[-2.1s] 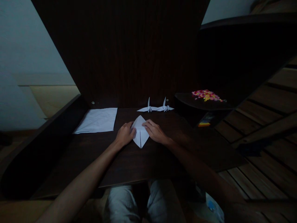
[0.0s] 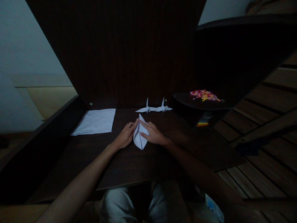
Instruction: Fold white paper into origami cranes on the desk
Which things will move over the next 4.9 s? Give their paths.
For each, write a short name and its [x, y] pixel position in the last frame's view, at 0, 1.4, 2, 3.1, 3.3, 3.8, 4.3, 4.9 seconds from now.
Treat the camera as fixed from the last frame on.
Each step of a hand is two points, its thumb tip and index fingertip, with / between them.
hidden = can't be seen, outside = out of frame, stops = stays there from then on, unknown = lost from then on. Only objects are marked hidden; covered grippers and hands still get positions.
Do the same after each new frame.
folded white paper diamond: [141, 133] [142, 134] [143, 135] [143, 138] stops
left hand: [135, 131]/[139, 119] [137, 132]/[140, 120] [137, 131]/[139, 119] [140, 131]/[141, 132] stops
right hand: [141, 133]/[139, 120] [141, 132]/[139, 119] [142, 128]/[144, 116] [142, 126]/[140, 123] [142, 127]/[140, 125] [141, 127]/[140, 127] [142, 128]/[140, 127] [144, 126]/[140, 126]

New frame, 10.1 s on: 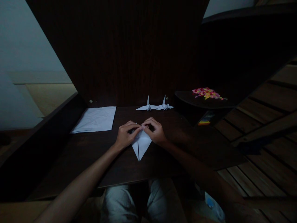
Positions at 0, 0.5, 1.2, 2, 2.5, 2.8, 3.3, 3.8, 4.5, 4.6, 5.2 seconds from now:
folded white paper diamond: [141, 141] [142, 140] [142, 138] [140, 136] stops
left hand: [142, 129]/[143, 129] [141, 129]/[142, 129] [139, 126]/[140, 126] [136, 125]/[135, 126] [137, 129]/[135, 130] [137, 129]/[136, 129] [137, 128]/[136, 129] [135, 130]/[137, 126] [139, 143]/[137, 126] stops
right hand: [144, 127]/[143, 127] [143, 126]/[143, 126] [141, 128]/[140, 125] [141, 129]/[140, 125] [142, 129]/[141, 124] [142, 129]/[141, 124] [141, 129]/[141, 124] [142, 126]/[142, 122] [143, 125]/[141, 128] [143, 126]/[140, 128] [141, 135]/[138, 130]

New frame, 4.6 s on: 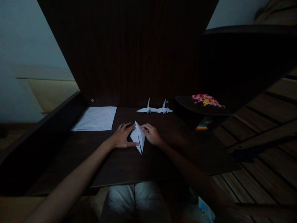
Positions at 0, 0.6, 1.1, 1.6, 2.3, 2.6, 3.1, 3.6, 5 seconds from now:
left hand: [137, 146]/[137, 128] [137, 145]/[136, 126] [138, 145]/[136, 126] [136, 136]/[137, 126] [136, 134]/[137, 125] [135, 133]/[137, 126] [135, 132]/[137, 125] [135, 133]/[136, 124] [138, 129]/[138, 130]
right hand: [142, 128]/[139, 129] [140, 136]/[137, 132] [140, 147]/[136, 131] [139, 143]/[136, 130] [136, 144]/[135, 129] [136, 144]/[136, 129] [136, 144]/[135, 129] [137, 144]/[136, 129] [141, 130]/[141, 127]

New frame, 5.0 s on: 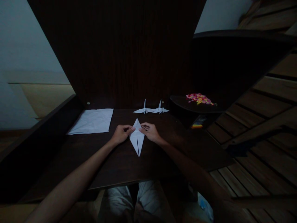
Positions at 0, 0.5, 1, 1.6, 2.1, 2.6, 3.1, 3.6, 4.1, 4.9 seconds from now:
folded white paper diamond: [137, 137] [137, 139] [137, 138] [138, 143] [140, 141] [139, 141] [138, 132] [138, 130] [138, 131] [138, 137]
left hand: [135, 129]/[135, 130] [136, 130]/[136, 130] [135, 128]/[136, 129] [138, 131]/[138, 131] [141, 137]/[138, 137] [139, 134]/[139, 134] [135, 128]/[134, 130] [135, 127]/[134, 128] [135, 128]/[129, 119] [137, 128]/[135, 128]
right hand: [139, 130]/[139, 127] [138, 130]/[138, 130] [138, 130]/[139, 129] [139, 127]/[139, 131] [141, 125]/[140, 127] [140, 126]/[139, 127] [141, 124]/[143, 120] [140, 126]/[143, 122] [140, 128]/[142, 124] [137, 132]/[139, 131]

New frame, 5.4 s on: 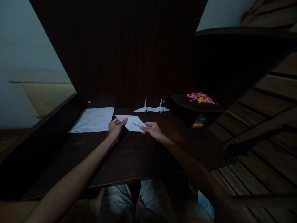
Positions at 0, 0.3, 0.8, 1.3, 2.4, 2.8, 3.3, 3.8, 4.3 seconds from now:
folded white paper diamond: [133, 123] [138, 119] [141, 119] [141, 123] [136, 129] [136, 130] [136, 129] [138, 133] [138, 135]
left hand: [128, 119]/[125, 117] [128, 118]/[126, 120] [130, 120]/[130, 121] [133, 127]/[133, 128] [139, 131]/[138, 127] [139, 132]/[137, 125] [136, 130]/[130, 119] [136, 135]/[139, 129] [136, 134]/[138, 126]
right hand: [139, 128]/[141, 129] [147, 119]/[149, 120] [153, 115]/[154, 116] [153, 116]/[156, 115] [140, 127]/[143, 128] [141, 127]/[142, 127] [141, 128]/[142, 125] [141, 129]/[138, 128] [140, 131]/[140, 131]

